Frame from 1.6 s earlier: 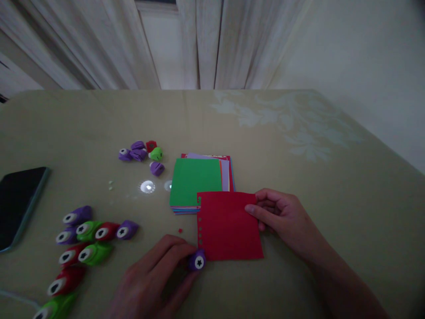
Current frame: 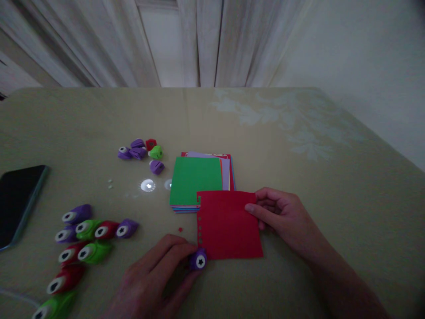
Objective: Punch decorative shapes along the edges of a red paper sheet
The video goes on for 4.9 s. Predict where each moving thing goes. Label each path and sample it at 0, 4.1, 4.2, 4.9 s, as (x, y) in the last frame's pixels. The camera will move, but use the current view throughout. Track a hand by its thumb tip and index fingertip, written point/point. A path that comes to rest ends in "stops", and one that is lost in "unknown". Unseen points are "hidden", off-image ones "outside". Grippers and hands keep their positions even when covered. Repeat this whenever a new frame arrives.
right hand: (244, 206)/(249, 208) (248, 201)/(255, 199) (249, 204)/(256, 203) (205, 249)/(219, 256)

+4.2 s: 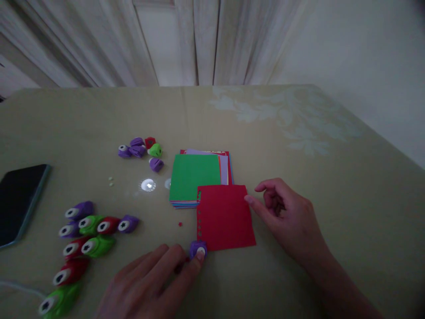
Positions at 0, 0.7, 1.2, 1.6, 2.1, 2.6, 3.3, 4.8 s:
red paper sheet: (226, 217) (226, 217) (226, 217) (226, 217) (223, 216) (249, 209) (243, 233) (235, 245)
purple craft punch: hidden (196, 245) (198, 244) (199, 245) (198, 248) (174, 234) hidden (172, 238)
right hand: (247, 199)/(254, 197) (204, 243)/(218, 249) (206, 244)/(208, 230) (238, 187)/(244, 193) (235, 203)/(239, 203) (266, 199)/(260, 196) (271, 219)/(263, 210) (240, 217)/(239, 212)

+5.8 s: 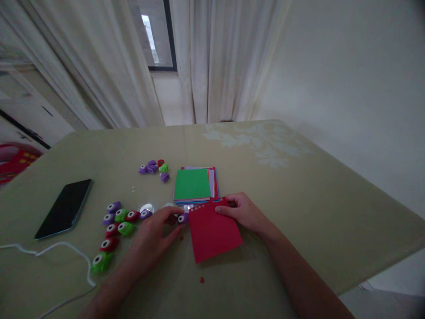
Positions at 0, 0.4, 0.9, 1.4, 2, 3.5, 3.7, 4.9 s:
left hand: (181, 224)/(185, 213) (182, 224)/(184, 214) (185, 224)/(187, 217) (187, 225)/(188, 218) (186, 224)/(190, 220) (185, 227)/(188, 221) (185, 227)/(188, 221) (170, 233)/(191, 223)
right hand: (214, 209)/(214, 211) (214, 209)/(213, 210) (211, 211)/(211, 213) (213, 212)/(215, 214) (217, 212)/(219, 214) stops

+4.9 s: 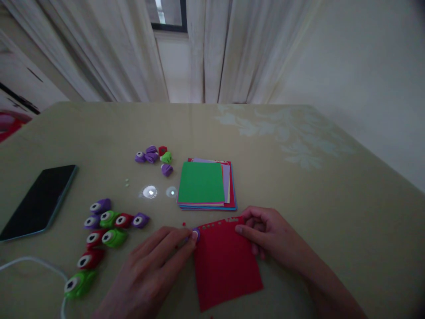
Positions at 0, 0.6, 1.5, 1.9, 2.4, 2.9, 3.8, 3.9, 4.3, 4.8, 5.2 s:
red paper sheet: (227, 262) (225, 260) (222, 262) (222, 263) (223, 264) (223, 264) (210, 290) (210, 290) (213, 287) (222, 261) (222, 262)
purple craft punch: (195, 235) (195, 234) (193, 233) (194, 233) (194, 234) (194, 234) (189, 235) (190, 234) (189, 233) (191, 238) (181, 240)
left hand: (171, 255)/(199, 241) (173, 254)/(199, 242) (180, 243)/(198, 235) (179, 242)/(198, 236) (177, 243)/(197, 237) (177, 243)/(197, 237) (165, 259)/(181, 260) (165, 258)/(180, 261) (169, 249)/(184, 255) (180, 241)/(190, 222) (176, 246)/(183, 238)
right hand: (233, 227)/(237, 230) (232, 227)/(236, 229) (213, 239)/(209, 220) (210, 240)/(210, 224) (209, 242)/(209, 224) (209, 241)/(209, 223) (192, 250)/(196, 251) (191, 250)/(197, 250) (189, 249)/(195, 243) (203, 243)/(205, 220) (204, 242)/(208, 223)

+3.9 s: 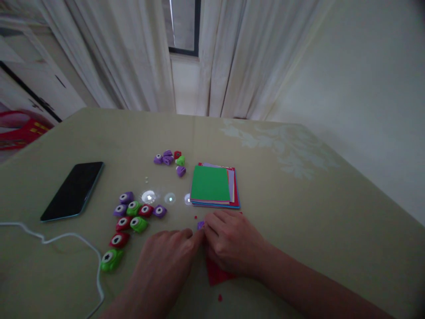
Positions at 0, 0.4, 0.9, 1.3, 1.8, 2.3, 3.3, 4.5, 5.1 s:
red paper sheet: (220, 270) (222, 270) (229, 250) (229, 251) (230, 255) (232, 251) (232, 257) (241, 265) (245, 264)
purple craft punch: (201, 226) (201, 225) (203, 228) (193, 231) (201, 244) (198, 239) hidden (159, 205) (159, 205)
purple craft punch: (181, 171) (181, 171) (181, 171) (181, 171) (181, 171) (181, 171) hidden (200, 225) (207, 232)
left hand: (180, 244)/(192, 250) (184, 237)/(195, 244) (195, 229)/(202, 215) (189, 236)/(194, 231) (195, 251)/(201, 232) (197, 242)/(202, 237) (182, 177)/(184, 169) (210, 231)/(206, 217) (218, 244)/(215, 225)
right hand: (203, 238)/(208, 239) (202, 237)/(206, 233) (212, 235)/(214, 215) (213, 234)/(216, 218) (213, 234)/(219, 223) (219, 229)/(215, 215) (225, 227)/(223, 226) (228, 226)/(230, 228) (227, 225)/(231, 226)

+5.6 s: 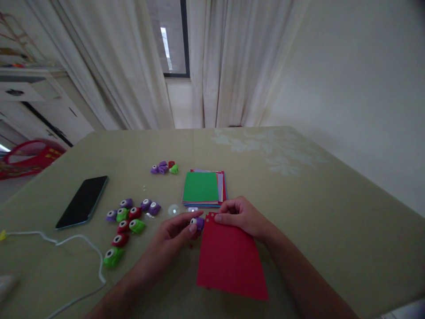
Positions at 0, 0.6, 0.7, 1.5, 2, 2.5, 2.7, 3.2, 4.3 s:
red paper sheet: (230, 254) (231, 257) (230, 256) (225, 258) (218, 257) (220, 260) (221, 256) (222, 252) (222, 241)
purple craft punch: (197, 224) (198, 225) (198, 224) (201, 232) (199, 234) (198, 237) (199, 239) (199, 235) (199, 227)
left hand: (198, 223)/(203, 215) (200, 225)/(201, 218) (200, 225)/(201, 218) (205, 236)/(204, 223) (202, 239)/(203, 231) (195, 244)/(202, 237) (197, 245)/(201, 241) (199, 242)/(202, 237) (198, 232)/(200, 225)
right hand: (213, 218)/(219, 223) (212, 221)/(219, 224) (212, 221)/(218, 224) (209, 224)/(216, 226) (204, 227)/(210, 230) (212, 230)/(212, 225) (211, 226)/(214, 224) (210, 225)/(214, 222) (209, 215)/(212, 212)

